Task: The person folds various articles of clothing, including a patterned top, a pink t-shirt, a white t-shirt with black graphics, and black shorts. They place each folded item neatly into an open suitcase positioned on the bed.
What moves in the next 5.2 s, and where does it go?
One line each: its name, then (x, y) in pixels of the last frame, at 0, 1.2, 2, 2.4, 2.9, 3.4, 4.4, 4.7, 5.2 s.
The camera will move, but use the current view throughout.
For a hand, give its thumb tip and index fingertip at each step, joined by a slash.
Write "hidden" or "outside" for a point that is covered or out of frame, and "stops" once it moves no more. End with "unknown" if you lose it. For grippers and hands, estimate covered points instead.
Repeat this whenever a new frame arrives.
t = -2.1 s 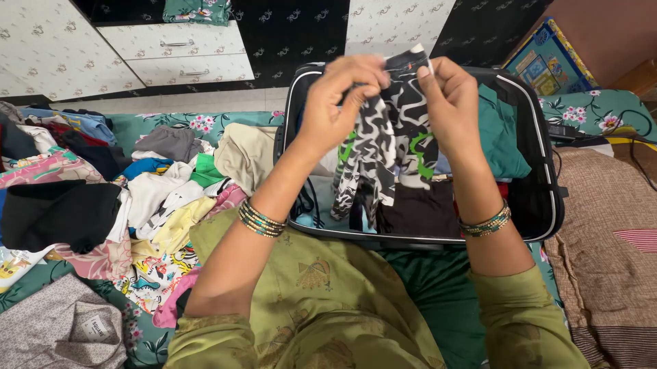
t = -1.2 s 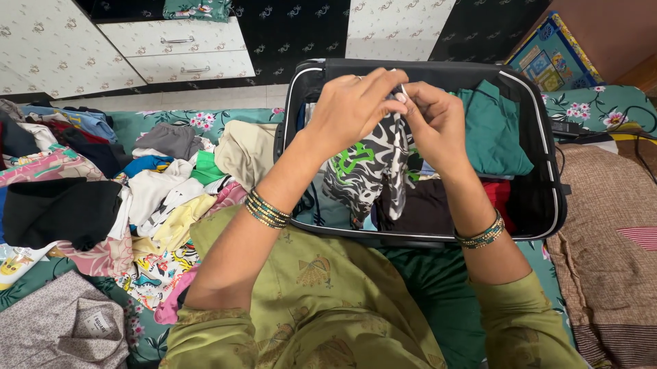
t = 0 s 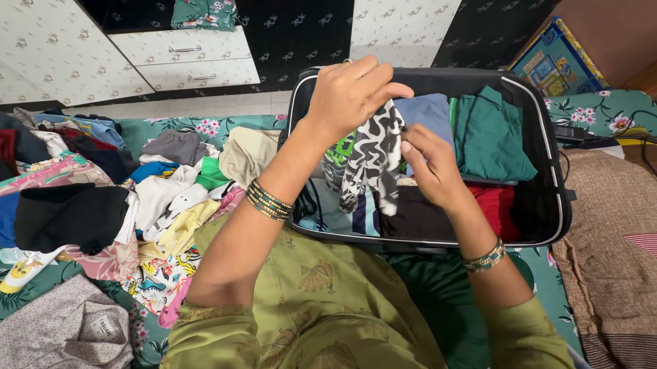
black-and-white patterned top with green print: (368, 154) (388, 124) (379, 136) (375, 143) (372, 142) (382, 124) (324, 194) (320, 194) (315, 176)
left hand: (409, 94)/(378, 87) (351, 79)/(358, 67) (372, 95)/(378, 87) (375, 94)/(375, 87) (374, 88)/(379, 85) (373, 111)/(359, 51) (298, 247)/(316, 235) (305, 259)/(320, 245) (310, 242)/(314, 228)
right hand: (403, 146)/(400, 143) (462, 134)/(485, 88) (423, 154)/(423, 128) (406, 162)/(424, 128) (388, 173)/(386, 167) (468, 125)/(463, 127) (385, 229)/(380, 222) (386, 210)/(379, 204) (333, 206)/(328, 188)

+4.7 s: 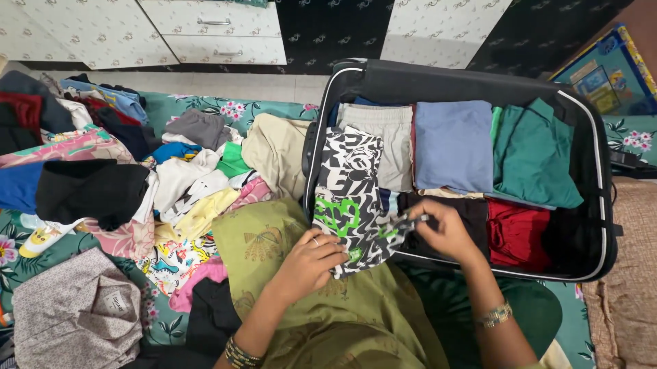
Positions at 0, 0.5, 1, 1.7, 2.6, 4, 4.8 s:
black-and-white patterned top with green print: (349, 200) (334, 171) (347, 161) (356, 162) (577, 161) (557, 136) hidden
left hand: (328, 269)/(345, 257) (336, 253)/(342, 238) (362, 214)/(335, 150) (345, 192)/(326, 156) (361, 170)/(366, 162) (376, 193)/(380, 186) (420, 220)/(428, 211)
right hand: (417, 224)/(411, 217) (364, 217)/(359, 195) (373, 202)/(367, 200) (368, 175)/(383, 154) (582, 206)/(605, 175) (512, 135)/(541, 114) unknown

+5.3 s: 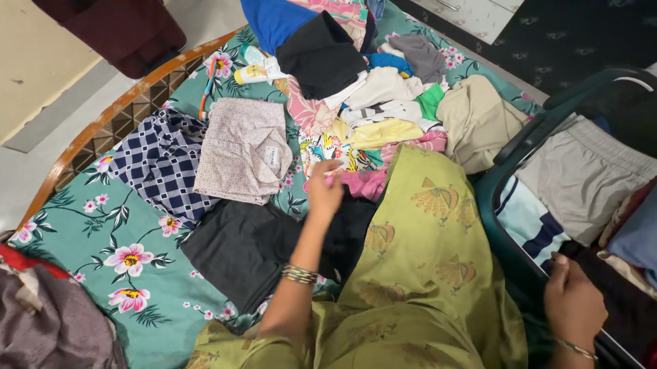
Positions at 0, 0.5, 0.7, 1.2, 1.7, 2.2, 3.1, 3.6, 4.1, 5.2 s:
pink t-shirt: (357, 184) (364, 181) (365, 171) (398, 138) (454, 229) (448, 219) (442, 241) (558, 133) outside outside
left hand: (341, 173)/(340, 163) (349, 188)/(345, 176) (342, 164)/(346, 155) (492, 190)/(509, 186) (426, 241)/(438, 228) (418, 164)/(417, 154) (375, 232)/(374, 219) (497, 116)/(514, 97) unknown
right hand: (565, 262)/(558, 261) (552, 253)/(543, 254) (553, 259)/(544, 256) (549, 261)/(543, 256) (562, 261)/(561, 252) (476, 257)/(467, 242) (416, 214)/(401, 203) outside outside outside

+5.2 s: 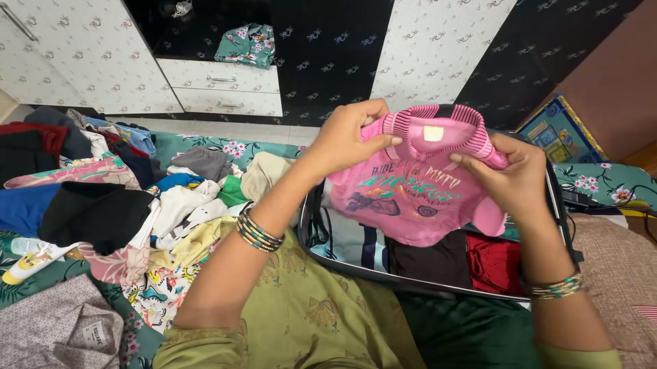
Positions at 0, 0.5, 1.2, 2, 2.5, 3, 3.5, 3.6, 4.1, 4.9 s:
pink t-shirt: (419, 182) (426, 196) (406, 198) (410, 181) (379, 163) (376, 168) (380, 176) (378, 180) (370, 188) (370, 187)
left hand: (398, 142)/(383, 128) (433, 158)/(428, 155) (431, 169)/(426, 141) (391, 156)/(391, 111) (368, 139)/(374, 109) (376, 137)/(378, 110) (374, 145)/(377, 114) (371, 150)/(373, 117) (362, 162)/(358, 126) (359, 170)/(357, 132)
right hand: (456, 158)/(463, 146) (438, 171)/(444, 184) (449, 192)/(451, 179) (494, 183)/(494, 192) (449, 175)/(448, 171) (400, 225)/(409, 222) (408, 221)/(419, 218) (410, 222)/(420, 224) (411, 236)/(427, 217) (412, 209)/(414, 200)

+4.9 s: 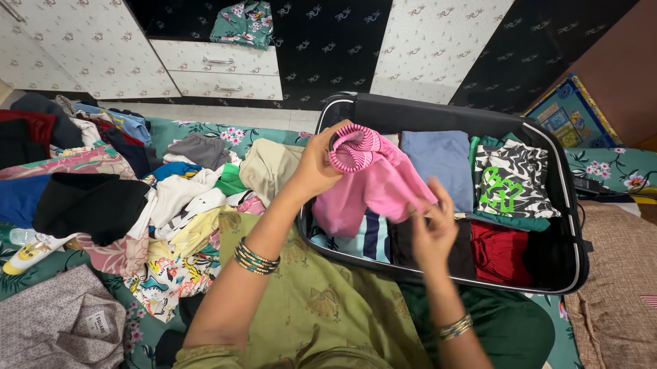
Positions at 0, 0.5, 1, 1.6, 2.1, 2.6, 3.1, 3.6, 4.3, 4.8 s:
pink t-shirt: (370, 182) (381, 159) (284, 232) (244, 293) (241, 281) (229, 285) (223, 295) (213, 302) (269, 253) (263, 257)
left hand: (358, 164)/(356, 125) (360, 123)/(349, 92) (157, 302)/(233, 270) outside outside/(198, 364) outside/(163, 367) outside outside (233, 280)/(224, 258) (210, 287)/(212, 283)
right hand: (413, 204)/(415, 195) (481, 121)/(483, 107) (401, 294)/(379, 285) (263, 266)/(256, 253) (294, 222)/(288, 219) (300, 233)/(289, 228) (288, 257)/(270, 253) (262, 334)/(250, 290) (280, 287)/(280, 258) (283, 282)/(285, 246)

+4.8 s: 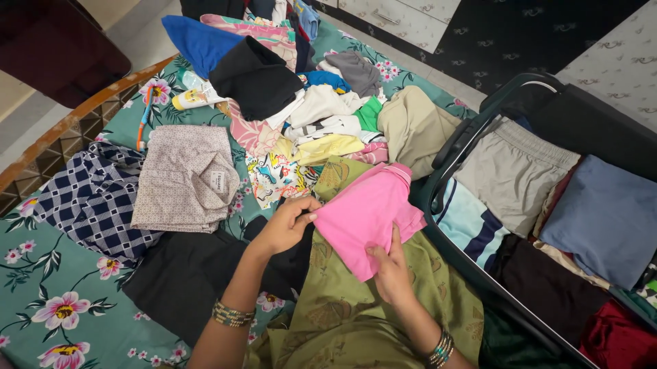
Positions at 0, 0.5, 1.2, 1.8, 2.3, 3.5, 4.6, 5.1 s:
pink t-shirt: (368, 217) (368, 222) (369, 215) (427, 238) outside outside outside outside
left hand: (316, 216)/(319, 214) (333, 217)/(326, 206) (339, 211)/(336, 207) (393, 220)/(398, 199) (496, 348)/(511, 339) (491, 269)/(498, 256) outside outside
right hand: (371, 249)/(387, 218) (372, 252)/(412, 227) (323, 252)/(365, 209) (471, 252)/(441, 229) outside (654, 264)/outside (631, 283)/outside outside

